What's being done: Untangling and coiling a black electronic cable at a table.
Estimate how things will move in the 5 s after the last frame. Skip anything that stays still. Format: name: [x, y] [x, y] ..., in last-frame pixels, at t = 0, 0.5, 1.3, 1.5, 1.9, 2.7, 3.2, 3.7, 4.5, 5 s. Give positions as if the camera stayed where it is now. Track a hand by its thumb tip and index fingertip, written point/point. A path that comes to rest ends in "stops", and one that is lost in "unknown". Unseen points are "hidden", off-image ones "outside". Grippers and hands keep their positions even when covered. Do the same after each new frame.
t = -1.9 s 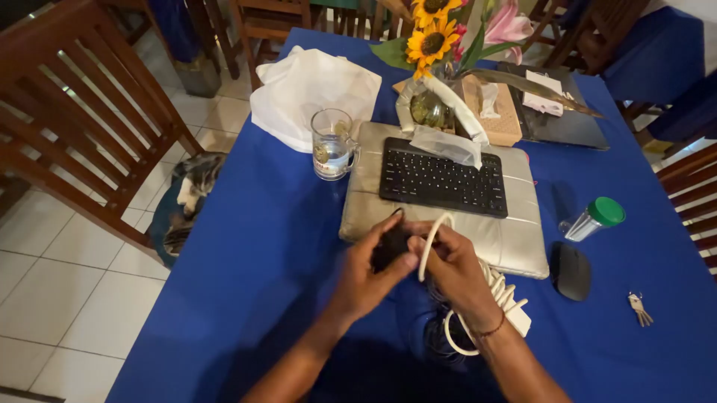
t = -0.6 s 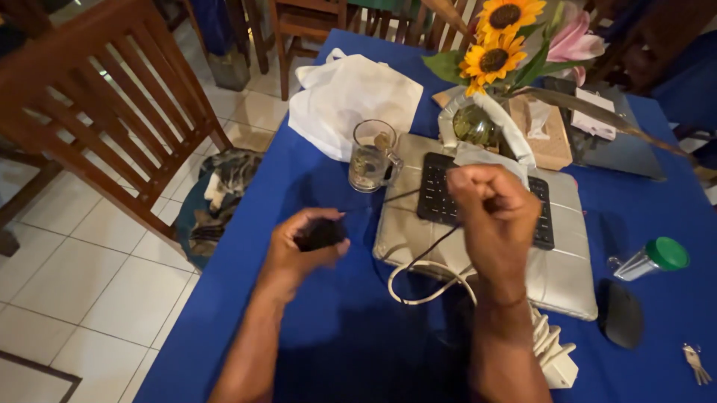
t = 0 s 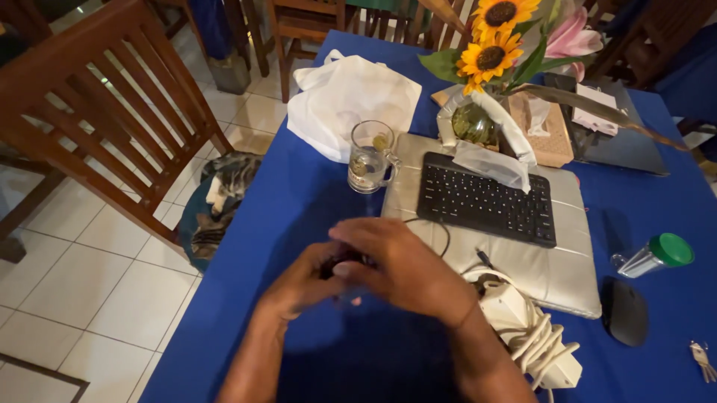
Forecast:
black power adapter with cable: [342, 264] [327, 233] [303, 193] [211, 196] [63, 186] [327, 229] [351, 229] [345, 230] [287, 201] [298, 210]
left hand: [351, 281]/[365, 261] [324, 229]/[327, 209] [262, 220]/[273, 157] [172, 230]/[201, 155] [85, 182]/[26, 171] [329, 235]/[323, 203] [340, 238]/[348, 214] [346, 243]/[342, 212] [282, 218]/[282, 198] [290, 223]/[301, 206]
right hand: [342, 272]/[336, 234] [365, 241]/[370, 239] [329, 264]/[331, 252] [324, 251]/[325, 235] [394, 224]/[394, 211] [366, 251]/[362, 220] [379, 217]/[376, 221] [374, 218]/[374, 217] [359, 212]/[359, 207] [354, 209]/[352, 202]

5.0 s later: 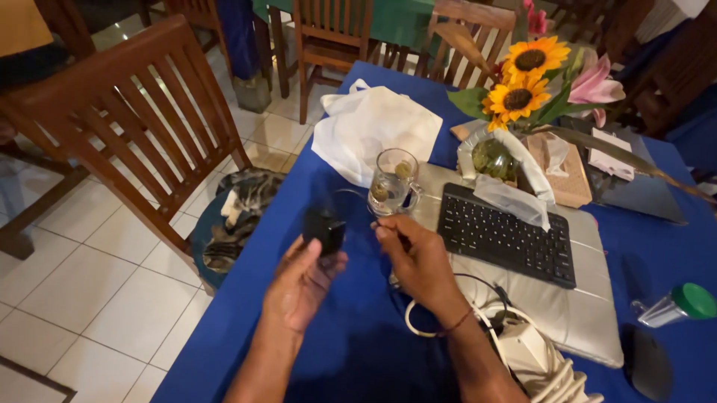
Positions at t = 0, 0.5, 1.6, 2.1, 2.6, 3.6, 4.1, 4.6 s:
black power adapter with cable: [324, 231] [334, 233] [338, 244] [343, 247] [343, 251] [340, 258] [348, 267] [316, 226]
left hand: [315, 243]/[326, 227] [323, 238]/[339, 232] [332, 254]/[342, 230] [352, 258]/[342, 233] [347, 258]/[347, 233] [347, 267]/[341, 236] [349, 287]/[352, 248] [314, 239]/[306, 214]
right hand: [380, 234]/[377, 227] [399, 223]/[391, 215] [366, 252]/[366, 257] [366, 278]/[366, 280] [372, 269]/[371, 268] [371, 260]/[372, 268] [377, 240]/[386, 249] [354, 289]/[357, 284]

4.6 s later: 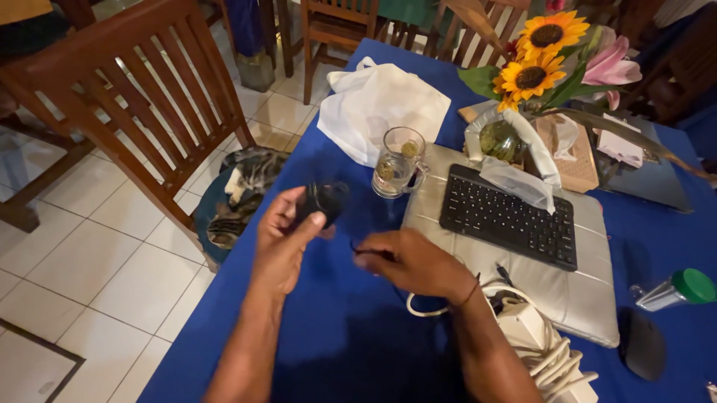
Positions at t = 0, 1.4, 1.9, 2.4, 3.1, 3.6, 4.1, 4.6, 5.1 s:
black power adapter with cable: [322, 203] [351, 265] [324, 212] [325, 212] [348, 242] [350, 234] [372, 281] [375, 286] [359, 235]
left hand: [319, 216]/[311, 191] [344, 279]/[362, 241] [325, 217]/[325, 196] [341, 219]/[325, 192] [364, 257]/[356, 224] [367, 246]/[356, 216] [372, 299]/[384, 274] [369, 307]/[385, 272] [350, 258]/[361, 215]
right hand: [359, 266]/[362, 262] [382, 227]/[380, 228] [375, 252]/[362, 241] [377, 255]/[374, 249] [387, 269]/[391, 268] [382, 274]/[389, 272] [390, 272]/[390, 267] [381, 257]/[383, 257] [379, 217]/[379, 223]

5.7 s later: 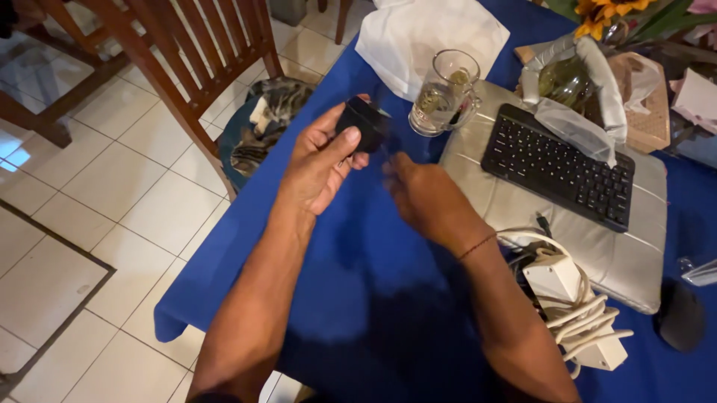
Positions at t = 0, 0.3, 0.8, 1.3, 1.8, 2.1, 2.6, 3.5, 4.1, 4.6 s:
black power adapter with cable: [363, 124] [311, 109] [332, 107] [308, 108] [307, 111] [375, 137] [350, 128] [359, 124] [362, 129] [350, 119]
left hand: [355, 130]/[361, 99] [291, 111]/[322, 89] [327, 107]/[321, 88] [283, 102]/[308, 89] [286, 103]/[306, 98] [370, 137]/[380, 116] [332, 120]/[357, 107] [356, 125]/[360, 96] [363, 133]/[360, 98] [355, 121]/[339, 93]
right hand: [388, 184]/[394, 172] [410, 197]/[416, 190] [424, 200]/[428, 185] [467, 174]/[472, 195] [486, 131]/[485, 144] [437, 144]/[437, 148] [454, 143]/[452, 156] [372, 194]/[382, 134] [404, 170]/[400, 158] [402, 197]/[418, 200]

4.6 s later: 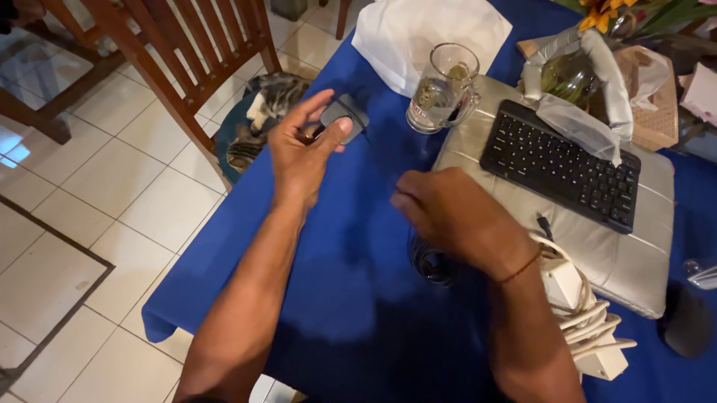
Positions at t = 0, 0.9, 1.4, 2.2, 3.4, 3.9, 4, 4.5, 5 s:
black power adapter with cable: [342, 120] [396, 198] [385, 164] [281, 97] [369, 153] [304, 103] [302, 108] [410, 221] [375, 146]
left hand: [348, 122]/[332, 92] [376, 209]/[388, 171] [370, 176]/[379, 132] [284, 108]/[257, 74] [354, 166]/[353, 121] [312, 116]/[288, 83] [319, 119]/[294, 82] [398, 232]/[423, 199] [361, 156]/[366, 106]
right hand: [395, 201]/[412, 204] [414, 167]/[415, 176] [403, 157]/[395, 165] [344, 219]/[342, 211] [400, 153]/[404, 168] [356, 210]/[361, 209] [366, 207]/[371, 207] [447, 157]/[450, 154] [403, 156]/[405, 174]

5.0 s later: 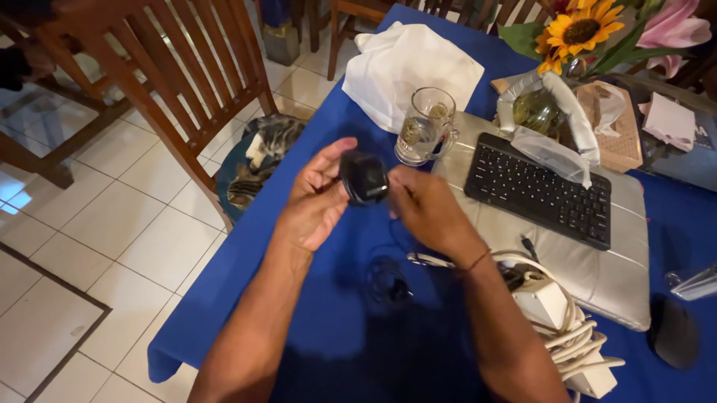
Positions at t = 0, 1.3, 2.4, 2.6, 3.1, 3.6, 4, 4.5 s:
black power adapter with cable: [364, 177] [399, 230] [316, 144] [306, 147] [389, 223] [347, 168] [306, 143] [368, 185]
left hand: [351, 186]/[355, 142] [389, 243]/[411, 209] [314, 157]/[295, 126] [313, 158]/[296, 128] [372, 233]/[394, 200] [333, 181]/[330, 132] [308, 157]/[286, 121] [362, 199]/[375, 164]
right hand: [389, 184]/[392, 201] [423, 186]/[429, 183] [364, 224]/[364, 218] [368, 229]/[370, 225] [436, 177]/[437, 169] [379, 188]/[381, 189] [358, 232]/[357, 223] [411, 188]/[412, 184]

